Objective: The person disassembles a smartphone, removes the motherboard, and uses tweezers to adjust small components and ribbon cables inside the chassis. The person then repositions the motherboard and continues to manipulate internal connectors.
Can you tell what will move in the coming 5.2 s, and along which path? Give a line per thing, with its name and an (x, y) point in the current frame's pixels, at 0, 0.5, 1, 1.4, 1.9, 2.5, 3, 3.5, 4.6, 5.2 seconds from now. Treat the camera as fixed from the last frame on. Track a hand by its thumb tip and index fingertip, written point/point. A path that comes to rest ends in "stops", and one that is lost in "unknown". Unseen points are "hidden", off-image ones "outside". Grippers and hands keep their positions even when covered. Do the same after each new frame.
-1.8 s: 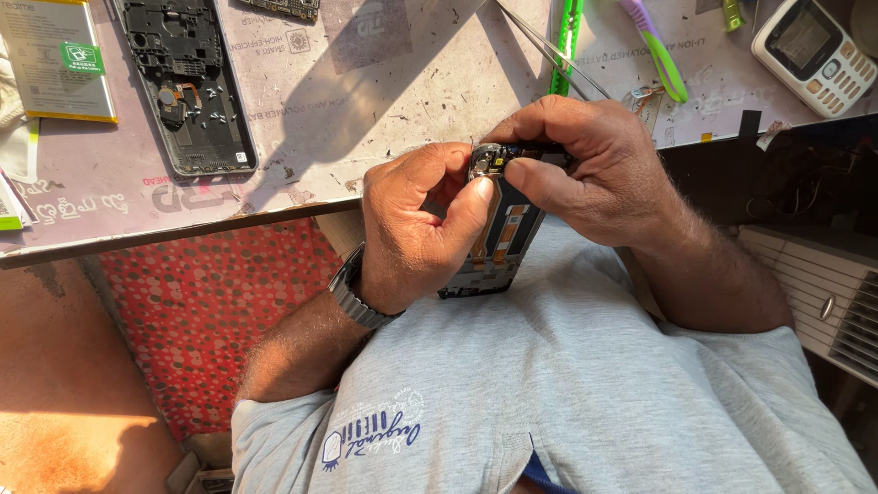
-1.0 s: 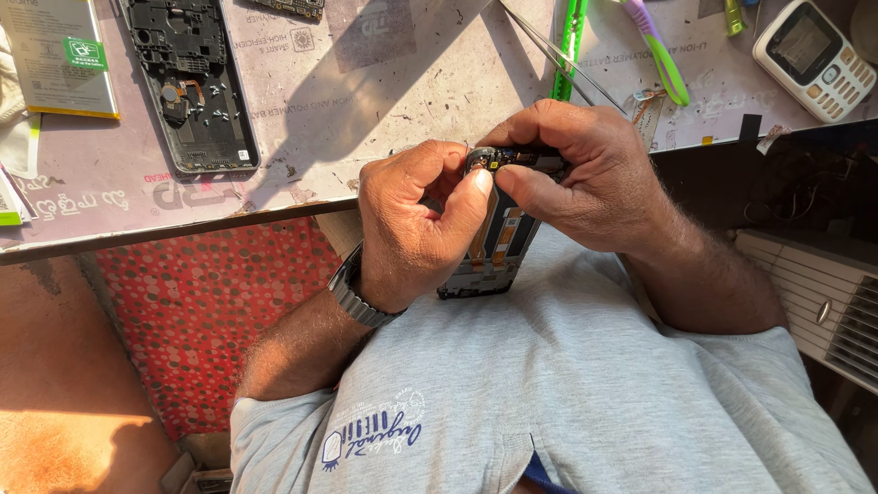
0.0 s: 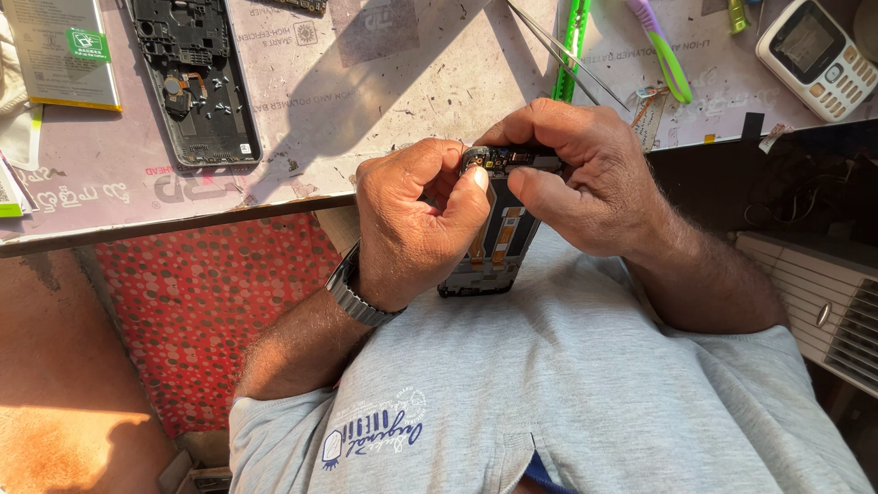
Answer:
left hand: (479, 167)/(474, 176) (477, 167)/(473, 169) (478, 168)/(472, 171) (479, 168)/(473, 169) (478, 170)/(475, 170) (466, 181)/(469, 166) (471, 180)/(468, 165) (480, 181)/(475, 169) (471, 175)/(466, 180) (467, 170)/(462, 175)
right hand: (519, 174)/(492, 155) (486, 178)/(493, 156) (484, 178)/(491, 155) (487, 174)/(492, 156) (486, 175)/(489, 157) (506, 176)/(491, 155) (503, 179)/(513, 142) (499, 172)/(514, 139) (492, 176)/(507, 149) (477, 197)/(488, 174)

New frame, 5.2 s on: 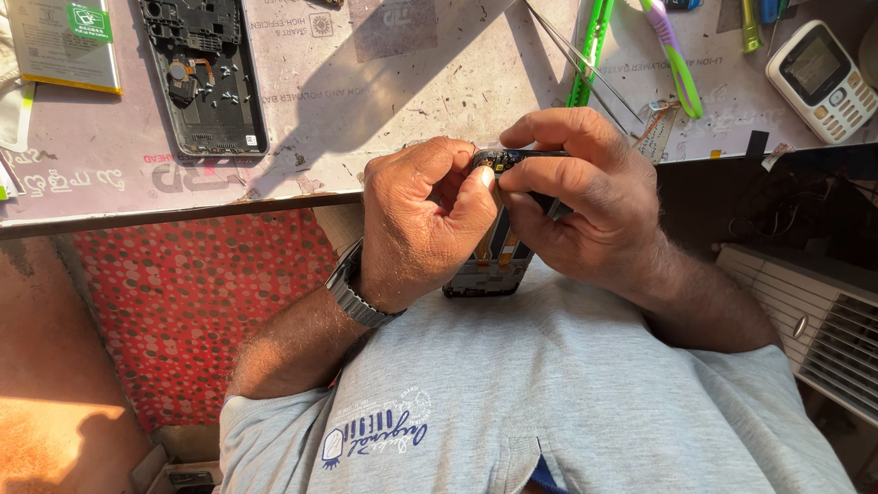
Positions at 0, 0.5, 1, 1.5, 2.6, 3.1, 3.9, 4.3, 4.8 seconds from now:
smartphone chassis with orange ribbon cables: (502, 226) (500, 227) (499, 227) (502, 227) (505, 225) (506, 226) (505, 228) (506, 235) (519, 233)
left hand: (485, 168)/(479, 173) (478, 173)/(474, 180) (484, 173)/(472, 179) (481, 177)/(472, 185) (482, 170)/(480, 174) (490, 173)/(479, 178) (487, 175)/(477, 181) (493, 170)/(480, 182) (503, 165)/(486, 182)
right hand: (492, 196)/(509, 174) (491, 201)/(503, 178) (496, 188)/(529, 167) (508, 183)/(541, 149) (515, 182)/(539, 140) (515, 184)/(542, 143) (511, 182)/(537, 156) (508, 175)/(533, 149) (523, 159)/(540, 139)

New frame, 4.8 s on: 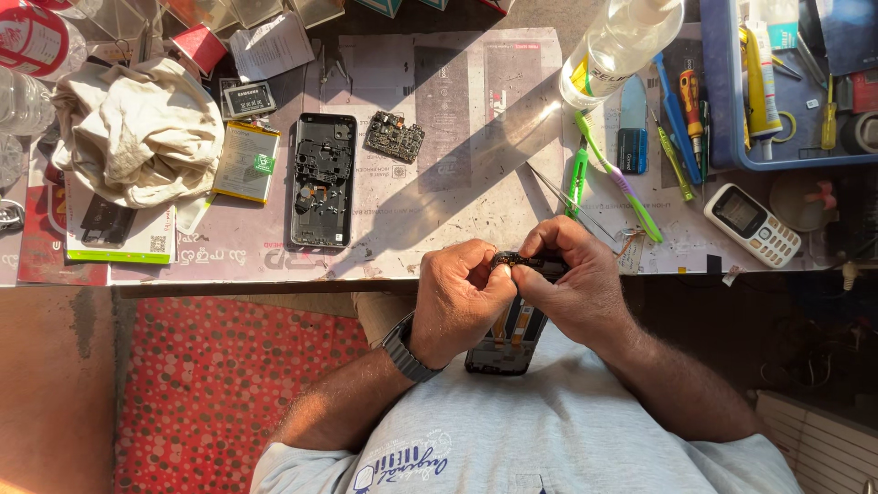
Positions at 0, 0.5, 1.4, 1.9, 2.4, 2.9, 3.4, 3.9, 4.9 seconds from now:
smartphone chassis with orange ribbon cables: (516, 317) (518, 321) (504, 317) (509, 320) (502, 317) (501, 318) (505, 319) (507, 316) (500, 289)
left hand: (503, 269)/(493, 281) (505, 267)/(495, 281) (487, 280)/(487, 283) (491, 290)/(497, 279) (488, 278)/(491, 273) (486, 279)/(487, 277) (491, 280)/(492, 280) (488, 280)/(493, 273) (488, 277)/(499, 258)
right hand: (517, 271)/(526, 258) (515, 268)/(522, 258) (515, 290)/(511, 261) (517, 285)/(519, 266) (515, 294)/(508, 263) (508, 290)/(505, 265) (528, 279)/(516, 264) (514, 281)/(510, 266) (536, 255)/(531, 239)

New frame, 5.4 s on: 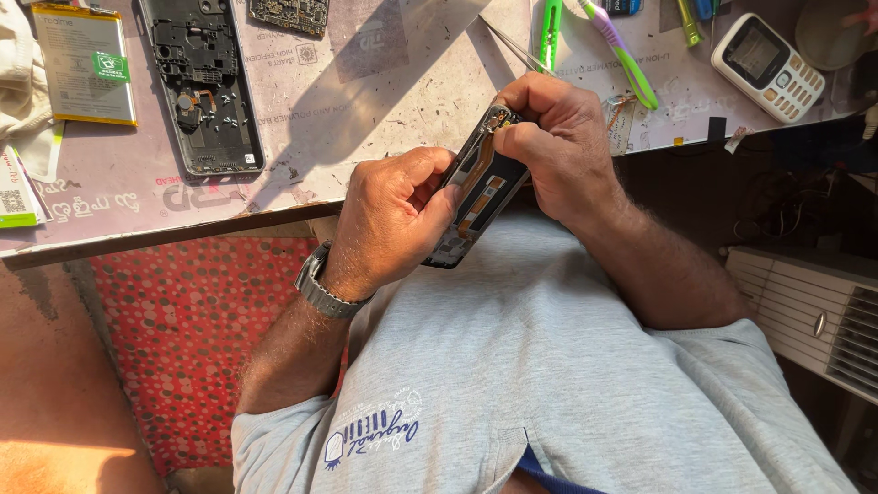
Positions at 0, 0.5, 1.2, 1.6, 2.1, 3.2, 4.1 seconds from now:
smartphone chassis with orange ribbon cables: (480, 188) (465, 221) (435, 150) (401, 97) (383, 97) (462, 233) (468, 228)
left hand: (453, 187)/(453, 176) (469, 163)/(459, 165) (279, 169)/(391, 116) (414, 137)/(422, 127) (393, 125)/(387, 100) (464, 182)/(463, 150) (462, 187)/(463, 155)
right hand: (500, 133)/(490, 122) (477, 184)/(468, 156) (527, 124)/(518, 102) (491, 137)/(494, 116) (495, 154)/(493, 109) (504, 179)/(493, 142) (485, 169)/(491, 153)

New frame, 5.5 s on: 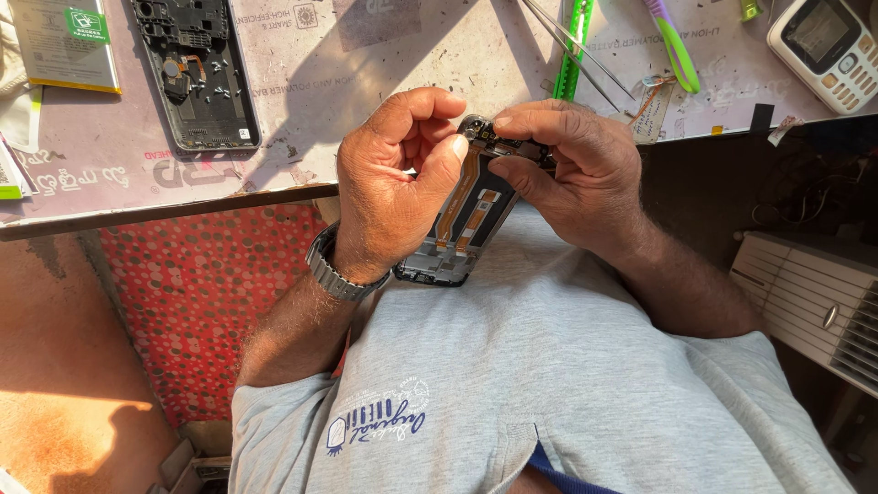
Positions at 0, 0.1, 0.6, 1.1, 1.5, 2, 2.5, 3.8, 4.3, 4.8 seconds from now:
smartphone chassis with orange ribbon cables: (469, 206) (468, 205) (464, 202) (468, 200) (467, 201) (467, 202) (465, 202) (463, 202) (456, 169) (475, 92)
metal tweezers: (575, 51) (575, 51) (575, 51) (575, 51) (575, 51) (575, 51) (575, 51) (575, 51) (575, 51) outside
left hand: (459, 142)/(458, 106) (454, 142)/(459, 102) (449, 137)/(453, 102) (448, 132)/(458, 100) (459, 137)/(471, 113) (461, 137)/(472, 110) (457, 132)/(469, 108) (459, 128)/(472, 110) (438, 90)/(439, 68) (451, 4)/outside
right hand: (498, 170)/(504, 131) (496, 170)/(503, 124) (497, 163)/(507, 108) (500, 161)/(508, 103) (495, 164)/(502, 106) (490, 171)/(487, 128) (487, 170)/(482, 132) (477, 161)/(489, 129) (582, 52)/(601, 21) (629, 34)/outside

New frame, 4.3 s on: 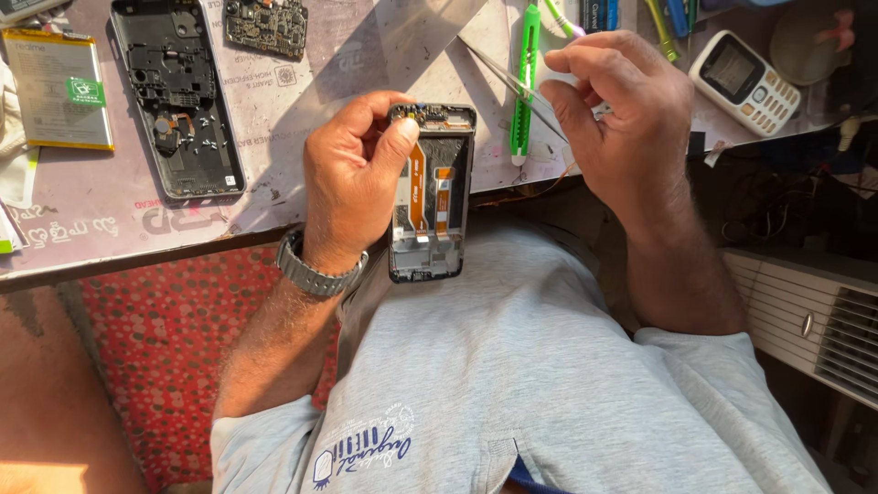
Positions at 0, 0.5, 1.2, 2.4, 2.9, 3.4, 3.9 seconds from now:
smartphone chassis with orange ribbon cables: (431, 192) (446, 124) (451, 145) (430, 114) (452, 105) (442, 91) (453, 88)
metal tweezers: (519, 88) (582, 42) (613, 33) (602, 117) (615, 153) (576, 173) (552, 86)
left hand: (410, 124)/(411, 105) (420, 51)/(413, 44) (475, 84)/(466, 56) (447, 144)/(488, 103) (483, 178)/(472, 56) (452, 180)/(464, 106) (463, 115)/(450, 60)
right hand: (533, 87)/(546, 62) (572, 71)/(580, 20) (581, 69)/(584, 51) (590, 131)/(599, 111) (610, 172)/(621, 143) (587, 172)/(583, 156) (527, 92)/(527, 72)

